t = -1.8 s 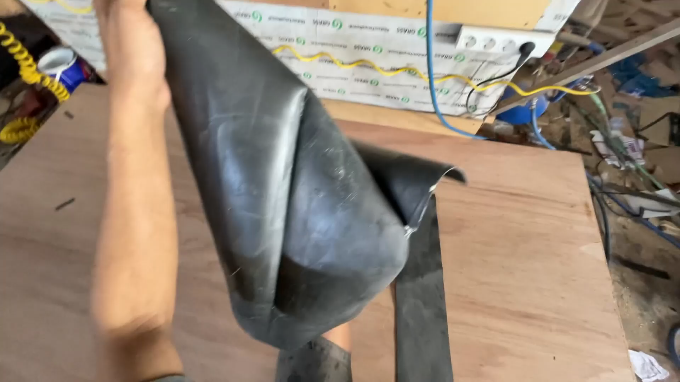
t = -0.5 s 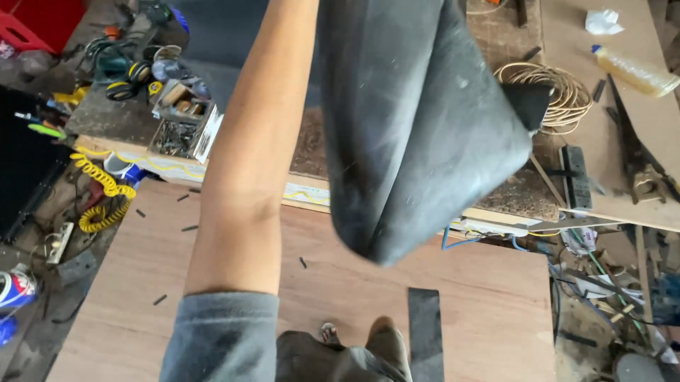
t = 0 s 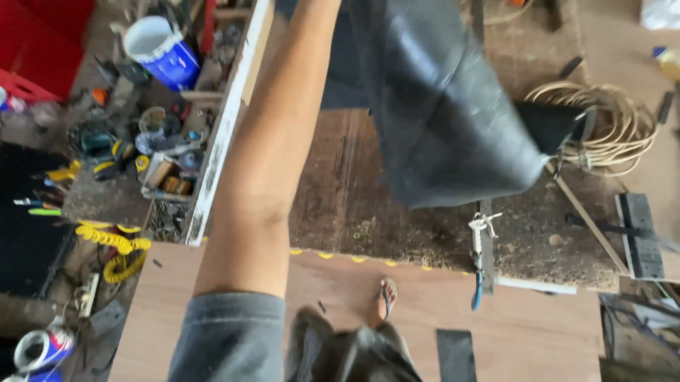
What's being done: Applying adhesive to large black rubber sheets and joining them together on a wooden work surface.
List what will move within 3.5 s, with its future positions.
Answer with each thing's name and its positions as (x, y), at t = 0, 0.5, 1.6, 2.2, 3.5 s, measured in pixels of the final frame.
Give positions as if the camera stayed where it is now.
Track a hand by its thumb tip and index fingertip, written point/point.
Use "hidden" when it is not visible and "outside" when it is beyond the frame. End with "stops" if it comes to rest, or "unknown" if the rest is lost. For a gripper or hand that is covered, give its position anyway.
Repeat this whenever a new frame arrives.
large black rubber sheet: hidden (355, 137) (349, 164) (346, 178) (332, 189)

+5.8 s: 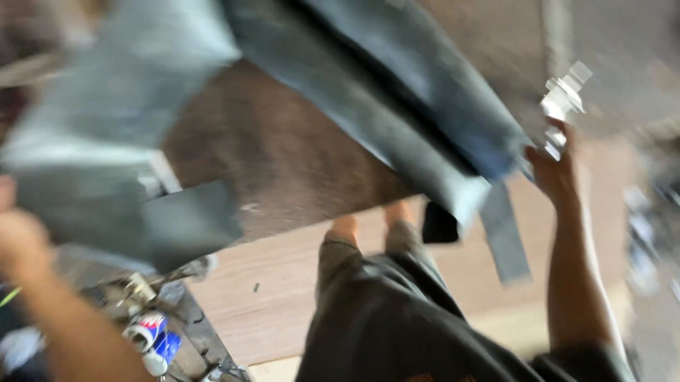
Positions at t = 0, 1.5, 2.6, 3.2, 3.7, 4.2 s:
large black rubber sheet: (388, 90) (395, 98) (386, 87) (348, 95) (346, 116) (346, 117)
long black rubber strip: (106, 138) (15, 230) (153, 172) (117, 121) (93, 93) (94, 90)
left hand: (18, 207)/(10, 184) outside (68, 275)/(63, 269) (160, 36)/(156, 34) (127, 25)/(127, 25) (126, 26)/(121, 31)
right hand: (532, 150)/(552, 128) (243, 112)/(247, 80) (190, 43)/(185, 33) (169, 25)/(176, 24) (170, 1)/(184, 9) (179, 2)/(190, 7)

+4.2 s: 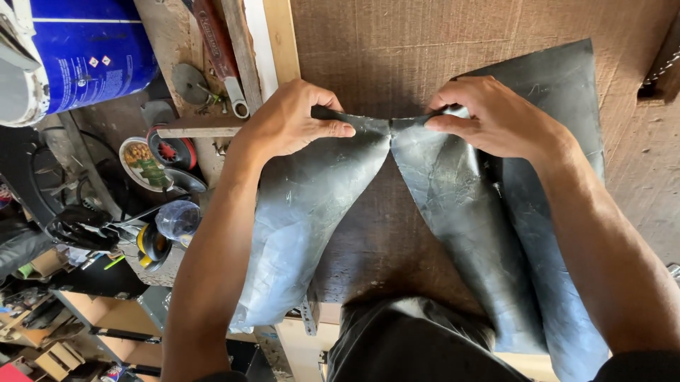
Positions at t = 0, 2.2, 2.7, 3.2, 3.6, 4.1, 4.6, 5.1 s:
large black rubber sheet: (510, 212) (503, 199) (503, 199) (503, 199) (479, 193) (507, 246) (502, 285) (494, 283)
long black rubber strip: (303, 212) (371, 109) outside hidden hidden hidden hidden hidden
right hand: (431, 124)/(431, 116) outside outside outside (571, 360)/(581, 363) outside/(618, 366) outside outside

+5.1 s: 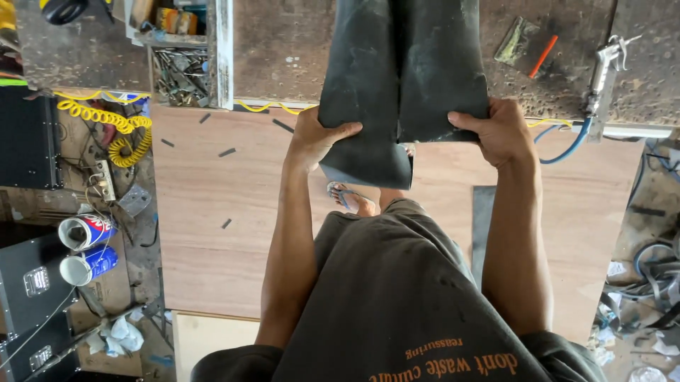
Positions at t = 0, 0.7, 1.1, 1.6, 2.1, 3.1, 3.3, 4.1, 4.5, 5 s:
large black rubber sheet: (402, 69) (396, 72) (397, 79) (395, 87) (394, 88) (387, 81) (393, 86) (391, 91) stops
left hand: (365, 126)/(349, 119) (357, 125)/(344, 115) (345, 124)/(335, 114) (340, 128)/(332, 120) (360, 137)/(343, 134) (358, 87)/(349, 106) (350, 79)/(341, 102) (330, 75)/(321, 98) (326, 79)/(317, 100) (325, 79)/(318, 99)
right hand: (448, 114)/(460, 107) (445, 115)/(457, 108) (450, 109)/(462, 104) (452, 110)/(460, 107) (458, 131)/(459, 122) (426, 86)/(425, 87) (453, 77)/(452, 83) (457, 84)/(458, 90) (458, 82)/(459, 88) (458, 78)/(458, 84)

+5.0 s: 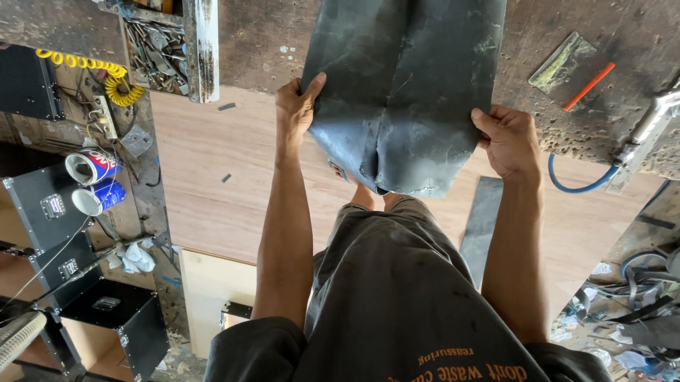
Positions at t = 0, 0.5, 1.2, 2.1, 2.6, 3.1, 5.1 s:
large black rubber sheet: (402, 80) (405, 78) (407, 52) (401, 59) (341, 65) (323, 75) outside
left hand: (322, 76)/(313, 98) (321, 74)/(312, 95) (322, 70)/(316, 97) (307, 118)/(310, 121) (240, 33)/(223, 46) (217, 13)/(215, 24) unknown
right hand: (474, 111)/(473, 117) (475, 107)/(476, 114) (479, 111)/(478, 117) (423, 154)/(428, 149) (352, 175)/(358, 176) (344, 199)/(350, 188) outside

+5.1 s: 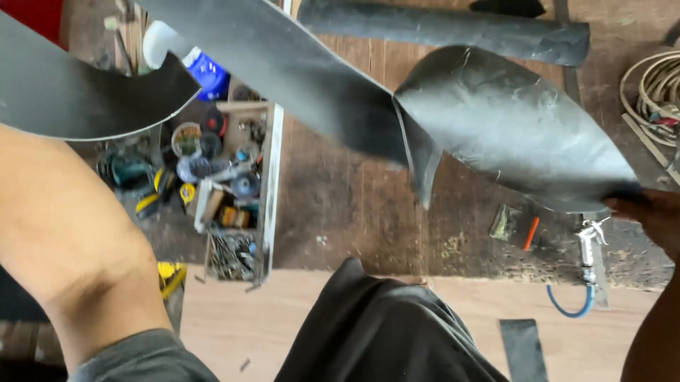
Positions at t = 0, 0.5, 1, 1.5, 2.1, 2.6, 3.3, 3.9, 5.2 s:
large black rubber sheet: (409, 106) (409, 75) (402, 170) (391, 165) (399, 184) (398, 123) (406, 109) (400, 114) (438, 176)
right hand: (608, 200)/(610, 193) (610, 207)/(607, 213) (544, 273)/(552, 268) (559, 276)/(565, 259) (541, 275)/(557, 272) (427, 101)/(448, 107) (433, 120)/(462, 117) (428, 125)/(453, 125) (447, 134)/(471, 102)

